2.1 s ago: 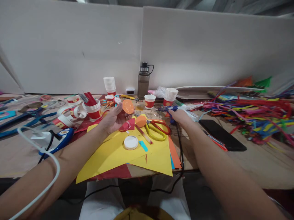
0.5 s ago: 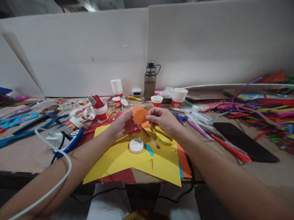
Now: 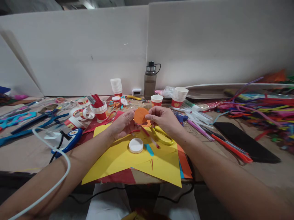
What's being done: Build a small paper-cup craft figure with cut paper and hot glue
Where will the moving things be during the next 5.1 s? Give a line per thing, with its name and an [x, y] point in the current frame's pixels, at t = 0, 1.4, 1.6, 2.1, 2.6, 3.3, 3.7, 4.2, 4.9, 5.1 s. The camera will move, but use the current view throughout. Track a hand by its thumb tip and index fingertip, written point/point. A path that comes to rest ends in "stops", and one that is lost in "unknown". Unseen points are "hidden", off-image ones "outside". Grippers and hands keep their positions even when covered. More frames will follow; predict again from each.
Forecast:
left hand: [136, 111]/[143, 111] [145, 117]/[145, 118] [146, 118]/[145, 120] [146, 118]/[146, 119] [146, 120]/[144, 122] [148, 122]/[146, 124] [149, 123]/[146, 124] [147, 117]/[143, 121] [142, 113]/[142, 118] [138, 108]/[143, 119]

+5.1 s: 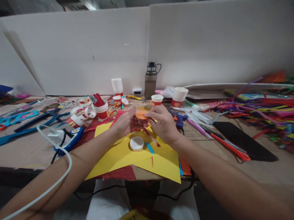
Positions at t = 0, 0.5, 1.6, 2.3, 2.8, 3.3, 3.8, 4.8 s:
orange paper circle: [142, 114] [143, 116] [144, 115] [143, 116] [142, 116] [136, 112] [128, 108] [121, 140]
orange paper circle: [147, 122] [147, 122] [147, 122] [147, 122] [147, 122] [147, 122] [147, 122] [150, 115]
left hand: [139, 107]/[143, 118] [144, 114]/[144, 118] [143, 115]/[141, 118] [144, 117]/[142, 119] [143, 116]/[141, 117] [136, 109]/[134, 111] [130, 103]/[128, 103] [125, 129]/[129, 129]
right hand: [148, 115]/[144, 118] [146, 115]/[147, 117] [146, 114]/[149, 118] [144, 115]/[146, 119] [146, 112]/[148, 119] [149, 112]/[149, 107] [156, 108]/[155, 107] [151, 115]/[152, 117]

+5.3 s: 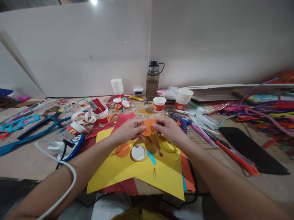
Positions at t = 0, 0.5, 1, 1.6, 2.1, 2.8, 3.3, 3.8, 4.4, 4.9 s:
blue hot glue gun: [183, 122] [183, 122] [181, 120] [178, 118] [181, 113] [162, 116] [160, 117] [161, 118] [160, 118] [166, 115]
orange paper circle: [150, 125] [153, 121] [149, 118] [144, 113] [140, 113] [138, 113] [142, 114] [139, 110] [141, 110] [141, 111]
orange paper circle: [146, 131] [147, 129] [142, 126] [134, 116] [134, 121] [134, 121] [139, 122] [135, 120] [137, 120] [137, 122]
left hand: [150, 129]/[153, 126] [150, 122]/[151, 119] [146, 120]/[145, 122] [137, 117]/[139, 116] [137, 114]/[136, 117] [137, 115]/[136, 116] [140, 118]/[141, 121] [137, 113]/[137, 117] stops
right hand: [151, 126]/[150, 128] [155, 118]/[156, 119] [161, 112]/[160, 117] [177, 125]/[185, 121] [179, 121]/[180, 123] [158, 125]/[157, 126] [156, 125]/[153, 117] [158, 126]/[156, 118] [156, 127]/[153, 118] [161, 123]/[160, 116]

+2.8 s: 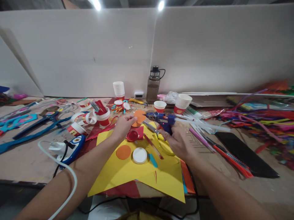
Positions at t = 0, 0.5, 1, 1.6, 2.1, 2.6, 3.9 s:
orange paper circle: [140, 116] [143, 117] [141, 113] [143, 113] [143, 114] [146, 118] [145, 115]
orange paper circle: [136, 123] [141, 125] [138, 122] [139, 123] [139, 124] [143, 126] [140, 125]
left hand: [139, 117]/[138, 119] [142, 121]/[143, 124] [140, 116]/[139, 120] [140, 117]/[140, 120] [140, 117]/[139, 121] [142, 121]/[143, 124] [140, 118]/[141, 121]
right hand: [161, 128]/[159, 129] [158, 129]/[155, 120] [160, 129]/[158, 122] [158, 130]/[155, 121] [163, 126]/[162, 120] stops

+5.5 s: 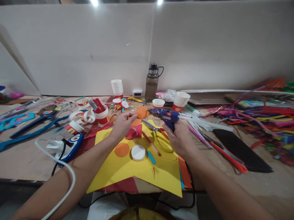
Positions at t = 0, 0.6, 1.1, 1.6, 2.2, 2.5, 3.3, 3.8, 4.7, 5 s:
blue hot glue gun: [169, 116] [163, 119] [165, 118] [170, 115] [167, 116] [163, 119] [167, 116] [168, 116] [190, 112] [186, 116]
orange paper circle: [142, 112] [139, 109] [140, 109] [143, 112] [144, 116] [144, 114] [143, 113] [140, 111] [135, 107] [138, 109]
orange paper circle: [136, 121] [135, 119] [135, 120] [137, 122] [139, 124] [139, 123] [137, 123] [135, 120] [131, 116] [133, 118]
left hand: [137, 114]/[138, 117] [135, 112]/[136, 113] [136, 113]/[137, 114] [138, 115]/[139, 117] [140, 118]/[141, 120] [140, 116]/[140, 119] [139, 116]/[139, 117] [136, 113]/[136, 114] [130, 111]/[131, 111] [133, 112]/[134, 113]
right hand: [163, 123]/[161, 114] [159, 126]/[157, 118] [160, 126]/[159, 117] [164, 122]/[161, 117] [162, 124]/[159, 116] [159, 126]/[155, 117] [162, 124]/[159, 115] [163, 124]/[161, 116] [182, 117]/[183, 120] [180, 118]/[181, 121]

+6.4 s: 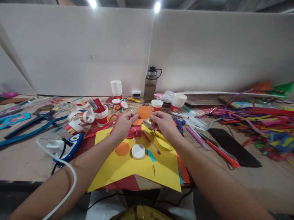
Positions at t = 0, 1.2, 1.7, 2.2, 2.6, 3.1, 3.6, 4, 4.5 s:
orange paper circle: [144, 112] [146, 118] [145, 117] [147, 119] [147, 119] [146, 120] [149, 123] stops
left hand: [140, 115]/[140, 115] [143, 120]/[139, 121] [142, 119]/[137, 119] [144, 120]/[140, 121] [145, 120]/[142, 118] [147, 122]/[146, 122] [151, 125]/[149, 127] [150, 125]/[146, 128] [151, 127]/[149, 128]
right hand: [150, 116]/[151, 118] [153, 120]/[154, 122] [151, 120]/[150, 121] [150, 120]/[150, 123] [151, 120]/[151, 124] [149, 120]/[150, 124] stops

